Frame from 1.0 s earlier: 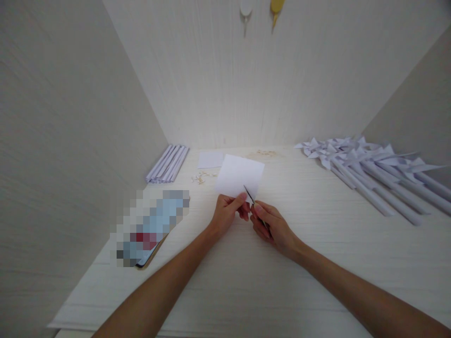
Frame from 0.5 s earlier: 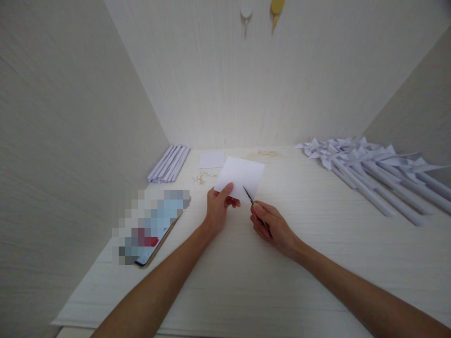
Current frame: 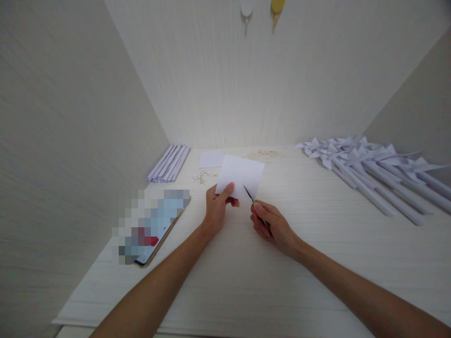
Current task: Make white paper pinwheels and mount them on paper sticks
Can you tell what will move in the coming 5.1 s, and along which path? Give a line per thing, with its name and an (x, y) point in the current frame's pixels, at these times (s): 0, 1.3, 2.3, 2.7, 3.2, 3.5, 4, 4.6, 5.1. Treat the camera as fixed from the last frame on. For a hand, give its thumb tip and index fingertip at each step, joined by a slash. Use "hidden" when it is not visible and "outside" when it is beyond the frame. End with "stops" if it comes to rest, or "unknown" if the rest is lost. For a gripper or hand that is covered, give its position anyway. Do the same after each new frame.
white paper square: (240, 177) (243, 180) (242, 181) (242, 182) (242, 181) (243, 181) (243, 182) (225, 167) (232, 166)

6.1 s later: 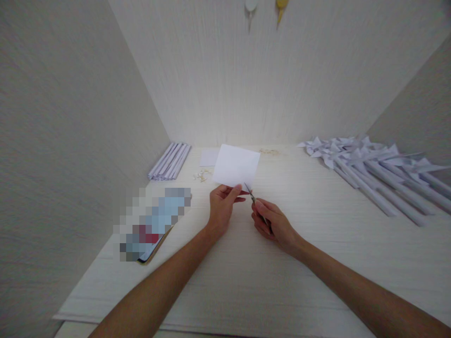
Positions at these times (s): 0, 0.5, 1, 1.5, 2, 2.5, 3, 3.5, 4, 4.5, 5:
white paper square: (236, 166) (237, 166) (236, 166) (234, 172) (235, 172) (237, 174) (239, 174) (241, 176) (244, 177) stops
left hand: (242, 185)/(239, 192) (242, 185)/(240, 192) (243, 186)/(240, 193) (239, 184)/(238, 186) (238, 183)/(237, 181) (241, 185)/(240, 184) (242, 187)/(241, 186) (244, 188)/(243, 188) stops

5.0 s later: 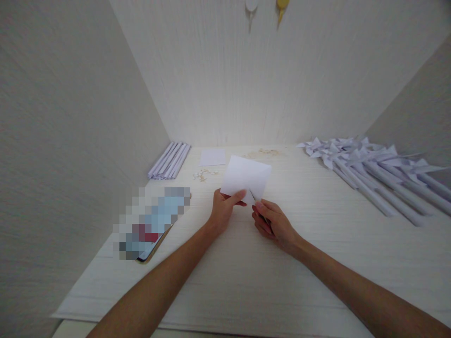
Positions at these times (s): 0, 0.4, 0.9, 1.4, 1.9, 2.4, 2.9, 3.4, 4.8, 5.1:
white paper square: (246, 178) (244, 180) (242, 177) (228, 172) (230, 172) (228, 172) (228, 171) (230, 171) stops
left hand: (247, 191)/(245, 190) (238, 183)/(234, 182) (234, 181)/(226, 192) (243, 185)/(243, 187) (243, 187)/(242, 183) (241, 186)/(241, 184) (242, 185)/(242, 184) (244, 187)/(243, 185) stops

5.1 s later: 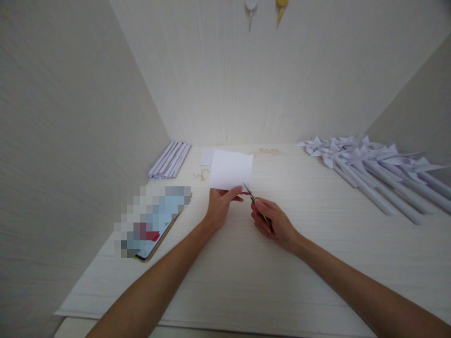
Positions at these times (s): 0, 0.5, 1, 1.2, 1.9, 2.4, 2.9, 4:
white paper square: (232, 171) (232, 171) (232, 171) (232, 172) (232, 172) (232, 173) (235, 173) (240, 175)

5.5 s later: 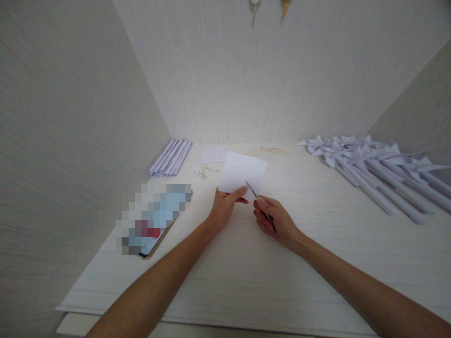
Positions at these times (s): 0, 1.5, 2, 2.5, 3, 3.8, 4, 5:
white paper square: (242, 174) (243, 176) (243, 177) (230, 172) (244, 176) (240, 181) stops
small metal thread snips: (261, 205) (261, 205) (261, 205) (261, 203) (272, 191) stops
left hand: (249, 188)/(247, 185) (248, 189)/(247, 187) (248, 188)/(247, 186) (239, 180)/(236, 175) (250, 189)/(248, 187) (252, 189)/(247, 194) stops
right hand: (256, 196)/(261, 213) (254, 197)/(259, 213) (253, 198)/(259, 212) (259, 196)/(264, 212) (256, 195)/(263, 202) (253, 200)/(257, 201) stops

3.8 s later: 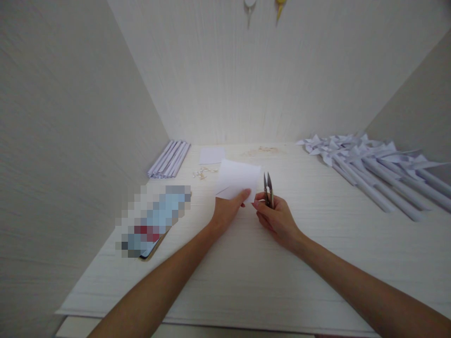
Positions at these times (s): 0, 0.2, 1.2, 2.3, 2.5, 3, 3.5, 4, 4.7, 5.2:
white paper square: (237, 181) (239, 181) (239, 181) (221, 177) (217, 176) (220, 177) (220, 177) (213, 175) (243, 180) (246, 187)
small metal thread snips: (268, 192) (269, 192) (269, 191) (260, 201) (255, 206) (254, 208) (255, 208) (259, 203) (273, 191) (286, 186)
left hand: (249, 189)/(245, 194) (251, 190)/(247, 195) (251, 191)/(247, 194) (238, 181)/(236, 182) (235, 178)/(235, 179) (238, 180)/(237, 181) (239, 181)/(237, 182) (232, 177)/(230, 177) (239, 181)/(238, 181) (256, 195)/(250, 180)
right hand: (251, 200)/(255, 201) (250, 200)/(255, 202) (252, 196)/(257, 201) (259, 190)/(253, 206) (251, 198)/(252, 215) (249, 200)/(257, 220) (249, 200)/(258, 220) (252, 195)/(260, 214) (255, 196)/(261, 198) (269, 187)/(274, 195)

